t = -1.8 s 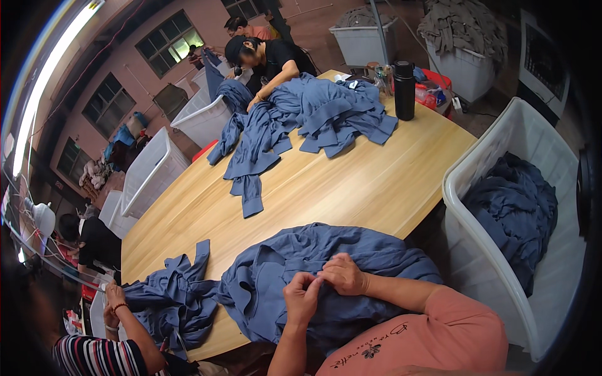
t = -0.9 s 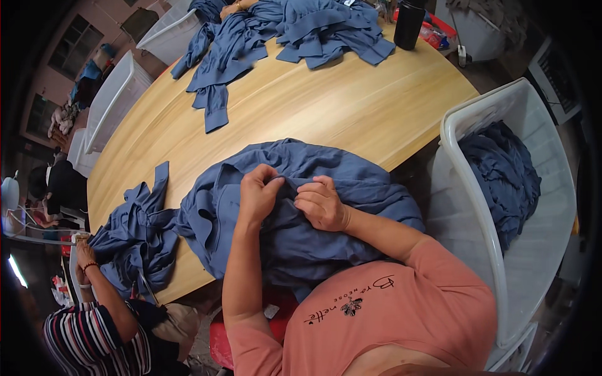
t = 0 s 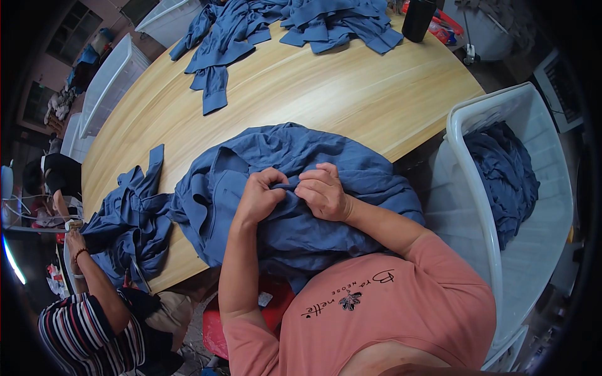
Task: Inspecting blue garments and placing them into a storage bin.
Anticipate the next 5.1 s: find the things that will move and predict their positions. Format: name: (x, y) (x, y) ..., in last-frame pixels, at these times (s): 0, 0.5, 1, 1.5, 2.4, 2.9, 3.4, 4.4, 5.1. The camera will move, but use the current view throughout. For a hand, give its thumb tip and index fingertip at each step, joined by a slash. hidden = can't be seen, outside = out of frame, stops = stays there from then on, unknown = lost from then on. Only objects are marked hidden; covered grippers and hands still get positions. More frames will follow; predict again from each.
blue buttoned garment: (293, 193) (294, 191) (293, 192) (295, 191) (295, 192) (294, 191) (292, 191) (292, 190) (280, 194)
left hand: (282, 192)/(284, 186) (279, 194)/(283, 188) (287, 192)/(289, 188) (290, 192)/(290, 190) (290, 197)/(291, 193) (295, 189)/(295, 193) (292, 194)/(293, 188) (283, 185)/(286, 181) (267, 191)/(263, 188)
right hand: (305, 194)/(300, 191) (305, 194)/(300, 192) (304, 196)/(298, 194) (303, 200)/(298, 199) (303, 199)/(299, 196) (302, 202)/(296, 200) (297, 193)/(295, 191) (299, 189)/(304, 189) (290, 197)/(282, 194)

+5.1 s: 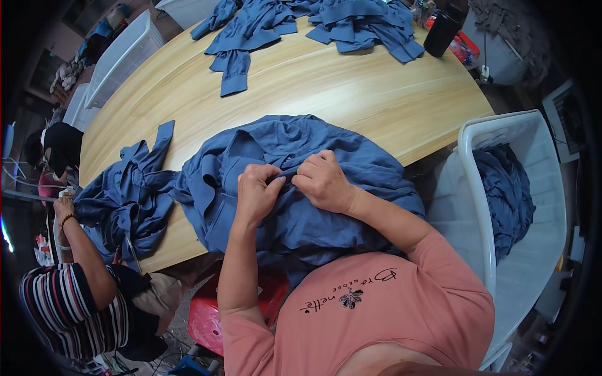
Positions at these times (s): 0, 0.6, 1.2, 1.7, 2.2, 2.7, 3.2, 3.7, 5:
left hand: (280, 179)/(277, 175) (275, 195)/(276, 189) (292, 197)/(291, 197) (289, 199)/(291, 197) (284, 199)/(287, 195) (287, 195)/(289, 192) (266, 186)/(263, 183) (268, 188)/(267, 185) (282, 203)/(282, 199)
right hand: (303, 187)/(297, 183) (303, 200)/(298, 199) (305, 208)/(301, 207) (303, 204)/(299, 203) (296, 199)/(296, 193) (305, 195)/(304, 192) (316, 180)/(316, 174) (292, 201)/(287, 197) (293, 201)/(289, 199)

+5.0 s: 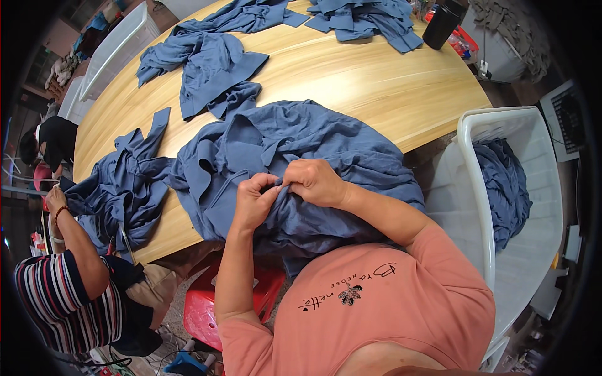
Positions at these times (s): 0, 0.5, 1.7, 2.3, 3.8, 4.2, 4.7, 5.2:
blue buttoned garment: (292, 174) (291, 173) (292, 172) (306, 166) (305, 181) stops
left hand: (280, 189)/(280, 184) (278, 185)/(279, 182) (277, 195)/(280, 187) (291, 149)/(295, 142) (292, 170)/(294, 165) (288, 175)/(290, 168) (303, 167)/(302, 174) (300, 170)/(301, 169)
right hand: (292, 186)/(288, 183) (293, 187)/(293, 182) (302, 188)/(295, 186) (327, 151)/(325, 147) (320, 179)/(313, 176) (318, 190)/(312, 187) (317, 182)/(312, 178) (311, 170)/(309, 168)

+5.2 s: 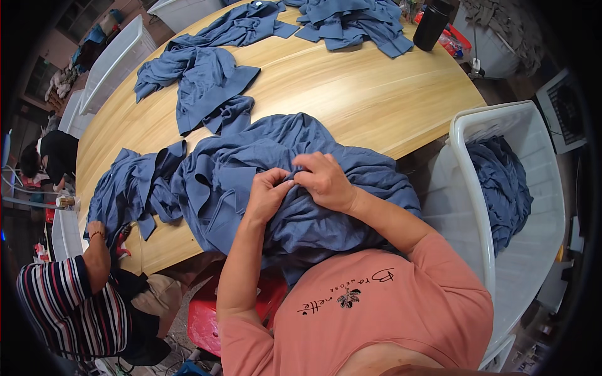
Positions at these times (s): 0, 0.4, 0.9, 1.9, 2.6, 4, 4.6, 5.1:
left hand: (294, 181)/(295, 181) (291, 182)/(293, 180) (290, 178)/(292, 176) (281, 170)/(278, 168) (292, 182)/(292, 181) (286, 181)/(289, 179) (286, 180)/(289, 177) (273, 171)/(269, 162)
right hand: (304, 182)/(301, 180) (301, 184)/(300, 178) (307, 173)/(309, 171) (303, 176)/(300, 174) (304, 194)/(300, 191) (300, 178)/(298, 176) (301, 177)/(304, 177) (306, 163)/(305, 158)

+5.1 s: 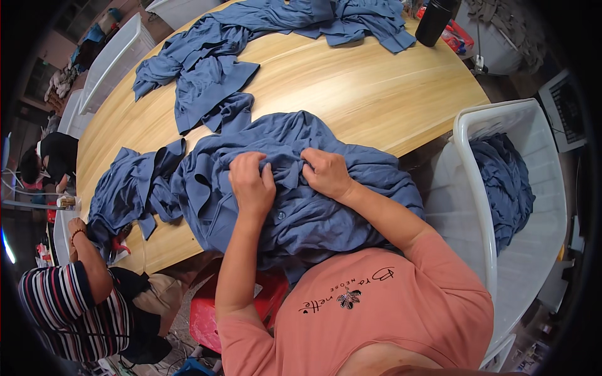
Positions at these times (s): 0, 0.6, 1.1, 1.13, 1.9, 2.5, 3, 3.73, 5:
left hand: (273, 169)/(269, 161) (283, 179)/(278, 174) (280, 180)/(281, 191) (280, 180)/(283, 191) (282, 172)/(287, 165) (286, 178)/(283, 177) (284, 187)/(282, 189) (287, 189)/(289, 190) (287, 193)/(288, 190)
right hand: (307, 162)/(306, 156) (312, 160)/(309, 154) (311, 169)/(301, 158) (306, 178)/(296, 167) (303, 202)/(298, 200) (320, 177)/(311, 172) (315, 183)/(308, 180) (311, 200)/(304, 197) (299, 189)/(298, 186)

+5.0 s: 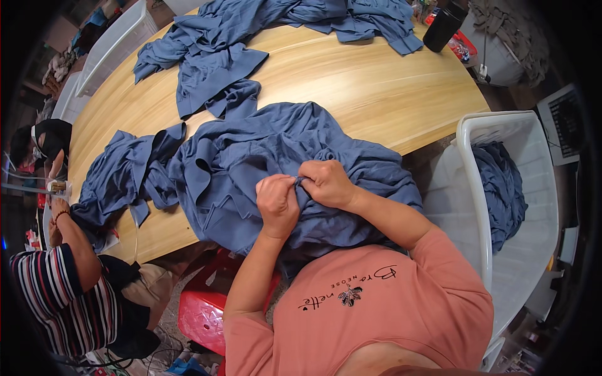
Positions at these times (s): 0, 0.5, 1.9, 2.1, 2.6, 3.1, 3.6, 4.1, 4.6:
blue buttoned garment: (297, 180) (291, 180) (327, 176) (375, 118) (421, 73) (561, 213) (512, 194) stops
blue buttoned garment: hidden hidden (378, 160) (378, 160) (378, 160) (378, 160) (383, 181) (321, 147) (365, 165)
left hand: (291, 184)/(293, 181) (276, 204)/(258, 171) unknown
right hand: (304, 180)/(303, 177) (322, 156)/(318, 152) (406, 278)/(366, 258) (423, 179)/(443, 130) (448, 172)/(475, 138) (373, 205)/(382, 189) (432, 206)/(418, 196) (400, 227)/(377, 216) (441, 130)/(433, 121)

